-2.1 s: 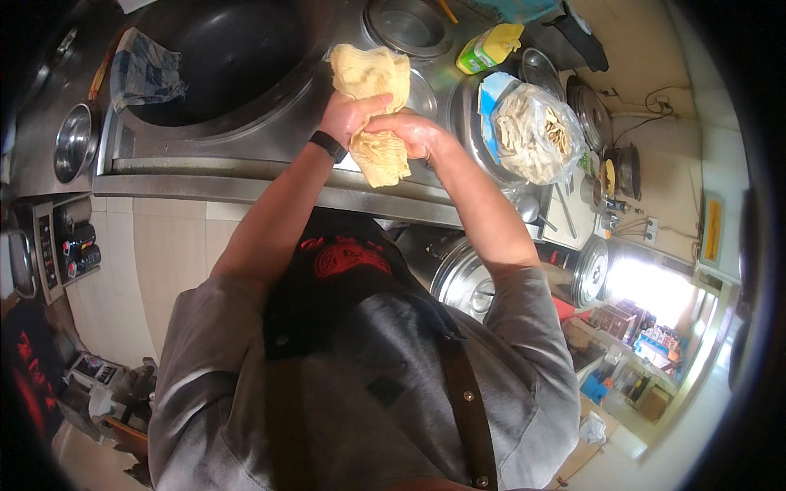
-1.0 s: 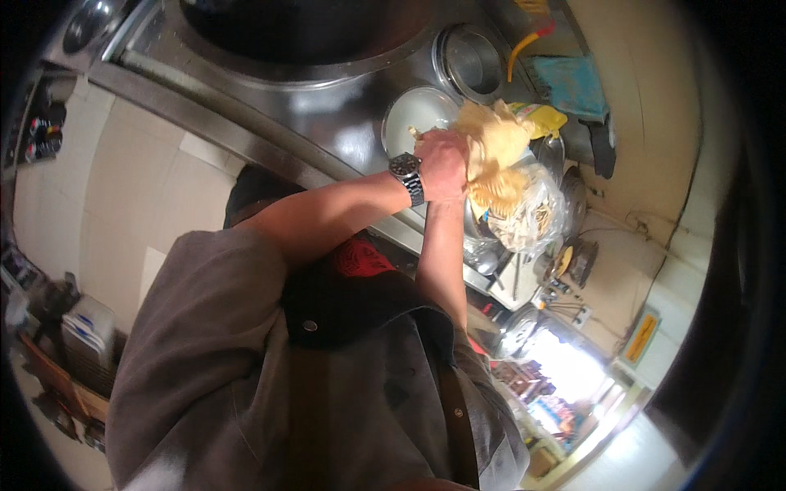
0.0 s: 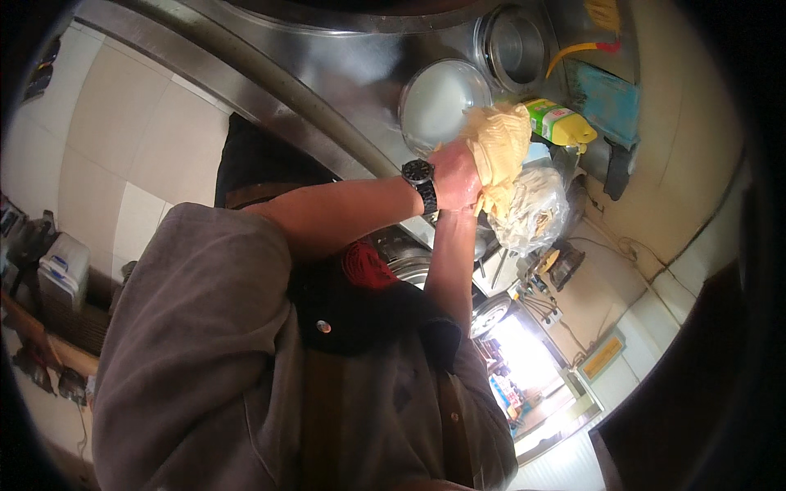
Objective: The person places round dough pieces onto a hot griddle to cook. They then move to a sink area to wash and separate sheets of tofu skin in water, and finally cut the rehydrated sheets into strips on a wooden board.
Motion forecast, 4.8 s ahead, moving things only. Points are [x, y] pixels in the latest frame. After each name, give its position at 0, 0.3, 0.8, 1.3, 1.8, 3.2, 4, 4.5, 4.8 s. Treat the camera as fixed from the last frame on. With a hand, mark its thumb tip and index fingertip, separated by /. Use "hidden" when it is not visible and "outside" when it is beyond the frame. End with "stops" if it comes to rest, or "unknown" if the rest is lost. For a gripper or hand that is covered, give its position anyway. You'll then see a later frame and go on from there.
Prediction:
pale yellow tofu skin sheets: [496, 153] [468, 118] [94, 192] [122, 367] [153, 380] [116, 360] [122, 383] stops
left hand: [491, 182]/[504, 162] [476, 118]/[482, 105] [64, 253]/[59, 218] [123, 381]/[117, 371] [153, 393]/[150, 386] [107, 363]/[107, 376] [134, 374]/[149, 387] [128, 376]/[138, 388] [141, 381]/[148, 384]
right hand: [492, 157]/[478, 134] [502, 154]/[473, 127] [412, 114]/[413, 106] [84, 202]/[88, 194] [65, 293]/[66, 295] [101, 366]/[99, 362] [162, 400]/[163, 397] [155, 428]/[152, 427] [145, 417]/[145, 410]

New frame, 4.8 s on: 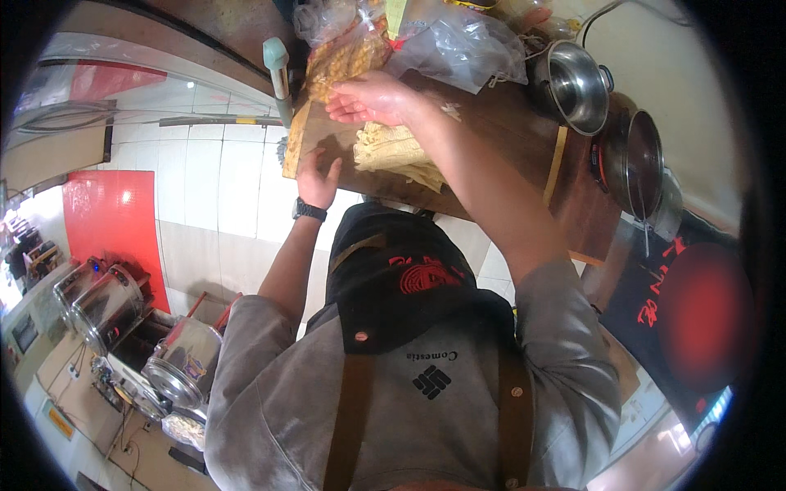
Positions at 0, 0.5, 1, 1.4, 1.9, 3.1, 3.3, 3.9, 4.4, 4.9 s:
pale yellow tofu skin sheets: [393, 150] [393, 150] [393, 150] [418, 151] [419, 151] [411, 147] stops
black-handled kitchen cleaver: hidden hidden [404, 45] [503, 192] [489, 181] [466, 160] [462, 163] [461, 159] [465, 132] [454, 155]
left hand: [339, 162]/[322, 148] [317, 178]/[312, 171] [355, 155]/[349, 148] [445, 118]/[449, 110] [448, 137]/[457, 130] [440, 146]/[451, 136] [440, 147]/[449, 137] [442, 144]/[449, 135] [445, 136]/[448, 128] [436, 144]/[443, 134]
right hand: [332, 86]/[331, 99] [298, 67]/[300, 66] [487, 70]/[468, 60] [496, 248]/[492, 245] [485, 221]/[490, 209] [472, 192]/[464, 195] [466, 194]/[459, 195] [466, 195]/[461, 196] [471, 171]/[464, 176] [460, 190]/[455, 193]

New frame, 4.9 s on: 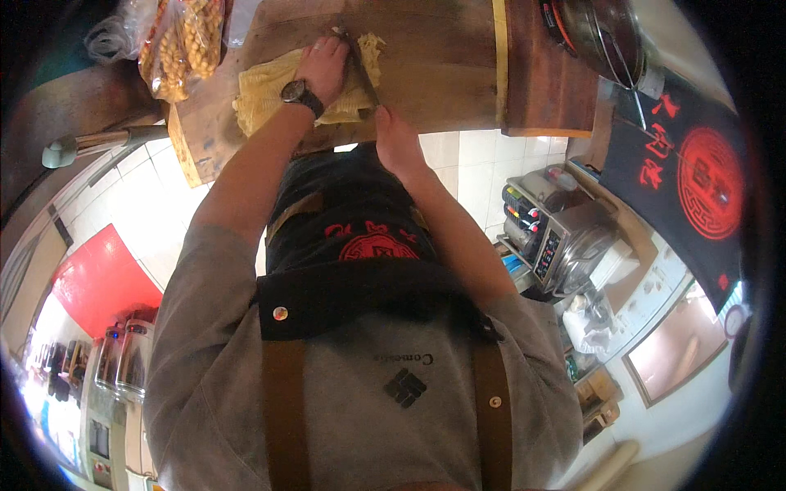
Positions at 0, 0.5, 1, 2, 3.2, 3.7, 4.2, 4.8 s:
black-handled kitchen cleaver: [361, 70] [362, 68] [348, 41] [356, 64] [362, 72] [352, 73] [348, 67] [371, 79]
right hand: [383, 109]/[381, 112] [388, 111]/[386, 111] [367, 89]/[368, 87] [384, 116]/[381, 120] [388, 118]/[382, 123] [366, 121]/[367, 121] [362, 114]/[363, 116] [390, 124]/[387, 131]

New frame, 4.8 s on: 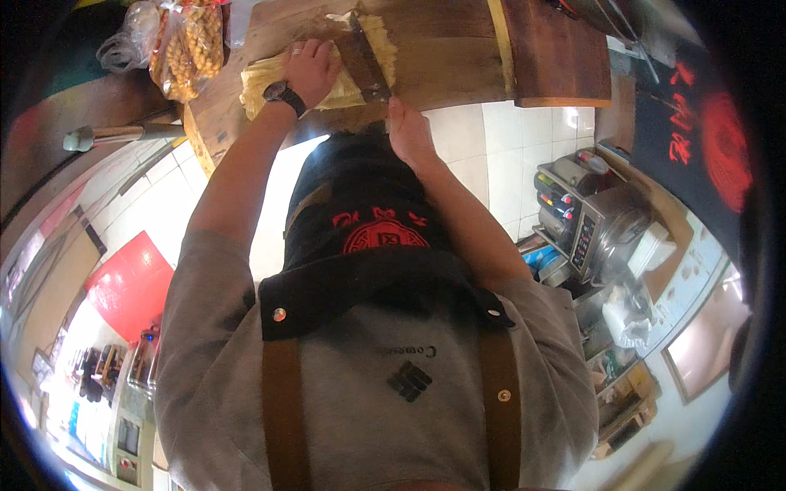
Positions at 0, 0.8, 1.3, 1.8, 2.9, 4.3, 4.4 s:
pale yellow tofu skin sheets: [305, 77] [293, 89] [289, 86] [288, 86] [283, 87] stops
black-handled kitchen cleaver: [368, 61] [345, 73] [339, 59] [343, 75] [336, 62] stops
right hand: [392, 101]/[393, 111] [362, 126]/[368, 126] [354, 100]/[362, 103] [363, 124]/[369, 128] [351, 104]/[356, 108] stops

